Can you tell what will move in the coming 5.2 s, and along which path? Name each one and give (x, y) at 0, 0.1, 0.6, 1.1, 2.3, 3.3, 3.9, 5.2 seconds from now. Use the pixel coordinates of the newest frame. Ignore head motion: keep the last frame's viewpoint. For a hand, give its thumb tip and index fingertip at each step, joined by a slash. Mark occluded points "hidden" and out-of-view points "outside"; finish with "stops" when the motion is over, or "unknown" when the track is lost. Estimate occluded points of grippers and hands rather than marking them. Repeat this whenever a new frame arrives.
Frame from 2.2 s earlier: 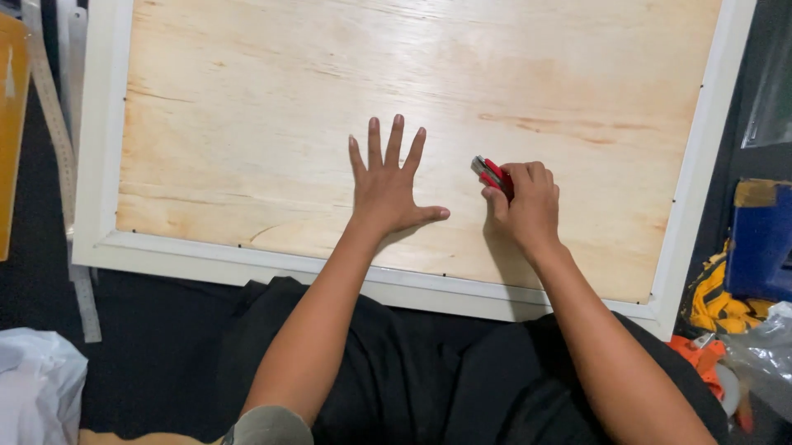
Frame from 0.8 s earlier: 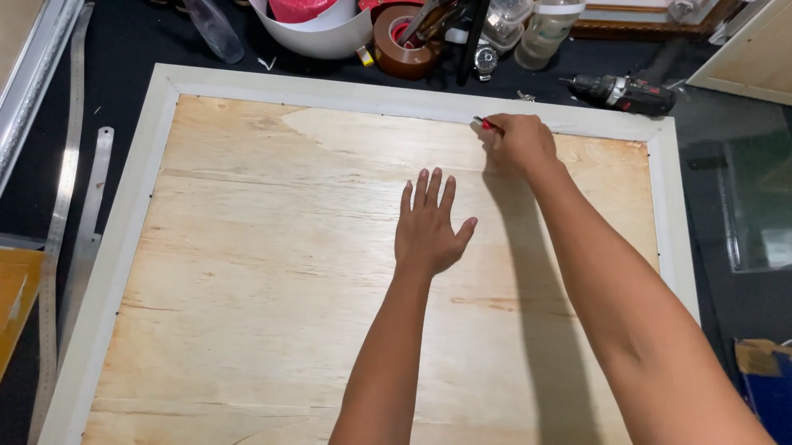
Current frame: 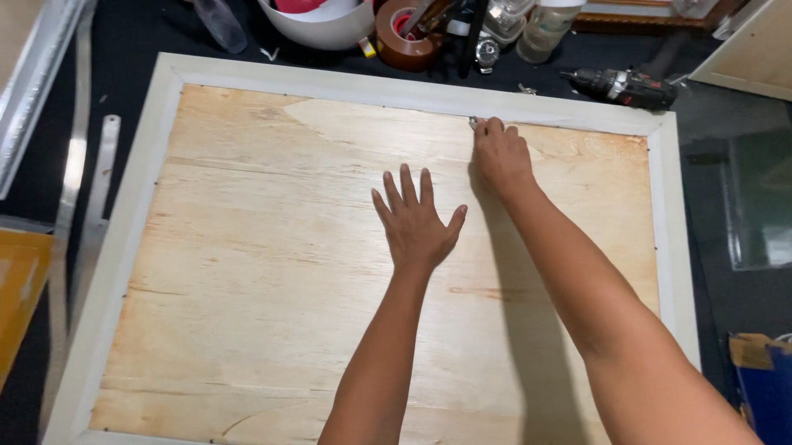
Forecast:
red utility knife: (478, 127) (475, 132) (521, 246) (673, 438) outside outside outside outside
left hand: (465, 208)/(425, 174) (451, 244)/(421, 210) (402, 384)/(365, 328) outside/(483, 389) outside/(629, 383) outside/(628, 380) outside/(629, 380) (668, 411)/(652, 353)
right hand: (483, 150)/(487, 129) (484, 159)/(485, 135) (521, 260)/(525, 237) (642, 439)/(661, 417) outside outside outside (700, 442)/(701, 418)

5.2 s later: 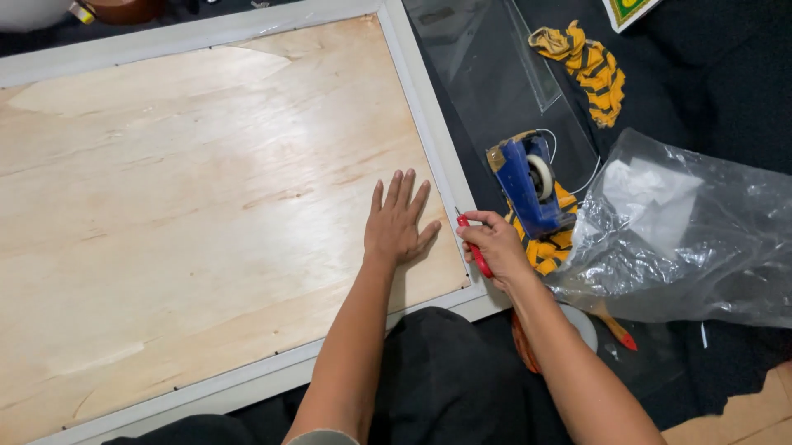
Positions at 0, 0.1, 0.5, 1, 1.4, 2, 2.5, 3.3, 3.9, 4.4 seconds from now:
red utility knife: (473, 246) (465, 240) (452, 224) (439, 211) (430, 145) (420, 130) (410, 126) (414, 121) (403, 36) (392, 39)
left hand: (441, 222)/(428, 185) (441, 223)/(428, 186) (440, 221)/(429, 185) (435, 242)/(425, 185) (410, 170)/(386, 130) (406, 171)/(386, 129) (401, 172)/(379, 123) (402, 173)/(378, 128) (399, 166)/(378, 126) (398, 166)/(378, 126)
right hand: (459, 231)/(467, 217) (452, 223)/(456, 209) (443, 217)/(443, 207) (438, 219)/(444, 204) (419, 128)/(426, 118) (417, 127)/(415, 122) (412, 134)/(421, 119) (416, 130)/(424, 126) (403, 40)/(404, 33) (398, 41)/(402, 37)

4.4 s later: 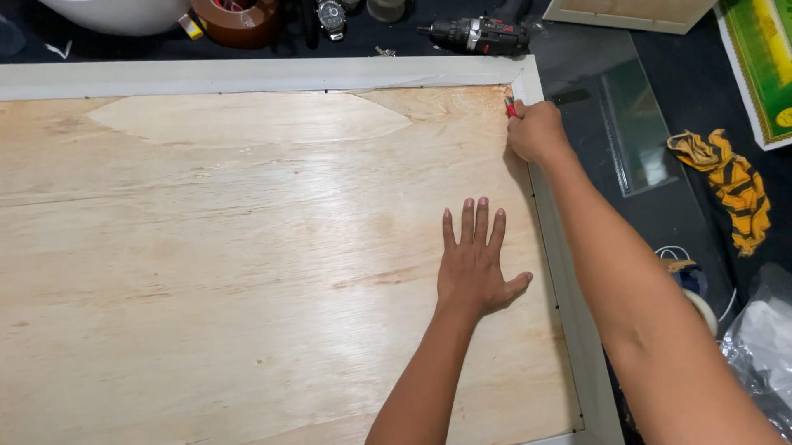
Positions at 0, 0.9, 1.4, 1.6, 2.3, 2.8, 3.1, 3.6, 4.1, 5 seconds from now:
red utility knife: (511, 110) (510, 83) (503, 97) (500, 96) (430, 82) (427, 94) (424, 99) (430, 112) outside outside
left hand: (530, 276)/(502, 217) (526, 272)/(499, 209) (524, 265)/(499, 215) (462, 186)/(434, 145) (422, 155)/(383, 107) (420, 154)/(382, 108) (420, 156)/(382, 109) (345, 321)/(324, 271) outside/(200, 374) outside
right hand: (520, 114)/(522, 109) (526, 87)/(515, 83) (507, 104)/(511, 96) (508, 112)/(510, 95) (438, 88)/(433, 84) (425, 96)/(447, 104) (427, 106)/(437, 116) (432, 125)/(441, 91) outside outside

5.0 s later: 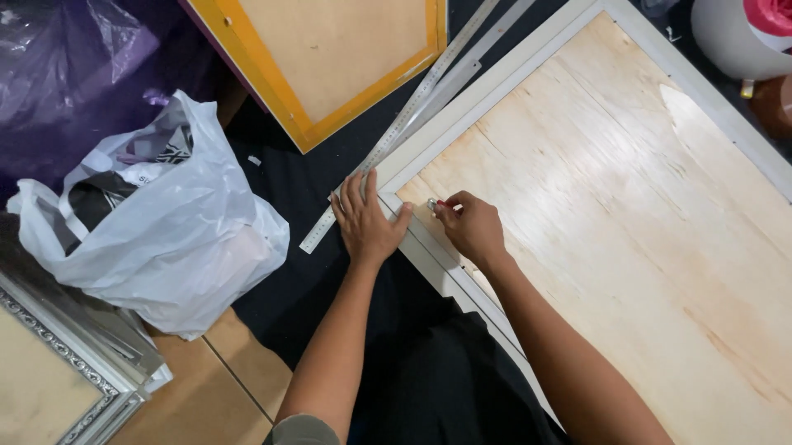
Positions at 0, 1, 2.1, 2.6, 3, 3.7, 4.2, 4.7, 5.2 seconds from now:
red utility knife: (443, 208) (427, 209) (421, 217) (432, 218) (558, 143) (489, 129) (486, 132) (484, 136) (562, 85)
left hand: (409, 208)/(372, 172) (403, 192)/(372, 169) (401, 192)/(371, 169) (403, 185)/(365, 164) (543, 197)/(517, 165) (514, 188)/(488, 147) (513, 184)/(486, 146) (512, 187)/(484, 149) (553, 196)/(531, 162)
right hand: (438, 207)/(445, 206) (413, 185)/(422, 192) (414, 193)/(421, 200) (428, 190)/(431, 198) (542, 156)/(552, 135) (494, 134)/(485, 122) (496, 137)/(486, 127) (493, 147)/(481, 128) (564, 95)/(559, 76)

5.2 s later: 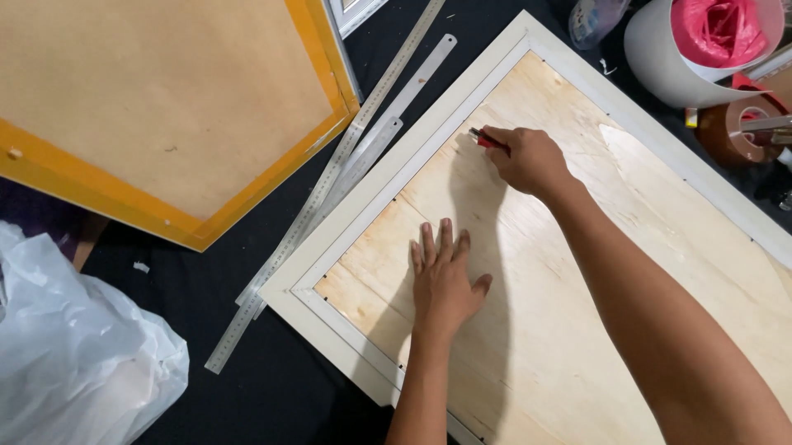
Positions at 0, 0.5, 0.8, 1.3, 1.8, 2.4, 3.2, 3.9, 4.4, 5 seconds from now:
red utility knife: (489, 141) (477, 123) (477, 126) (484, 131) (559, 73) (550, 73) (529, 61) (565, 68) (623, 121) (619, 129)
left hand: (490, 275)/(465, 232) (489, 270)/(464, 233) (488, 270)/(464, 233) (515, 279)/(489, 235) (509, 284)/(489, 239) (512, 285)/(487, 240) (511, 283)/(489, 239) (511, 283)/(488, 236) (510, 286)/(488, 240) (518, 277)/(492, 234)
right hand: (492, 153)/(486, 131) (488, 128)/(476, 116) (492, 130)/(480, 118) (487, 141)/(483, 121) (569, 80)/(562, 72) (554, 81)/(554, 73) (541, 67)/(531, 57) (574, 81)/(564, 58) (642, 127)/(622, 120) (629, 136)/(621, 126)

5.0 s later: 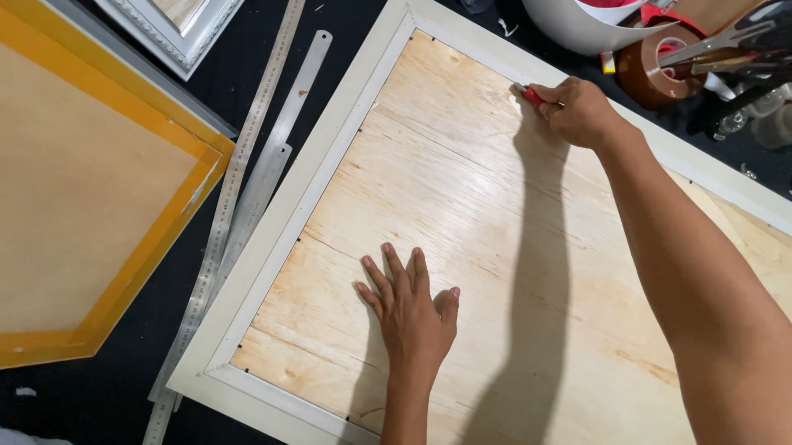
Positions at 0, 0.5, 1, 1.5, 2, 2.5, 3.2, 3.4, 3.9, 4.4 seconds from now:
red utility knife: (533, 96) (528, 97) (445, 86) (629, 168) (621, 164) (619, 150) (650, 273) outside outside outside
left hand: (454, 290)/(416, 250) (464, 304)/(419, 251) (460, 311)/(417, 251) (488, 302)/(433, 252) (622, 254)/(581, 199) unknown
right hand: (544, 104)/(535, 92) (531, 110)/(526, 93) (450, 101)/(444, 73) (628, 186)/(636, 154) (623, 184)/(625, 158) (629, 160)/(615, 143) (649, 294)/(656, 254) outside/(666, 439) outside/(652, 432) outside/(698, 425)

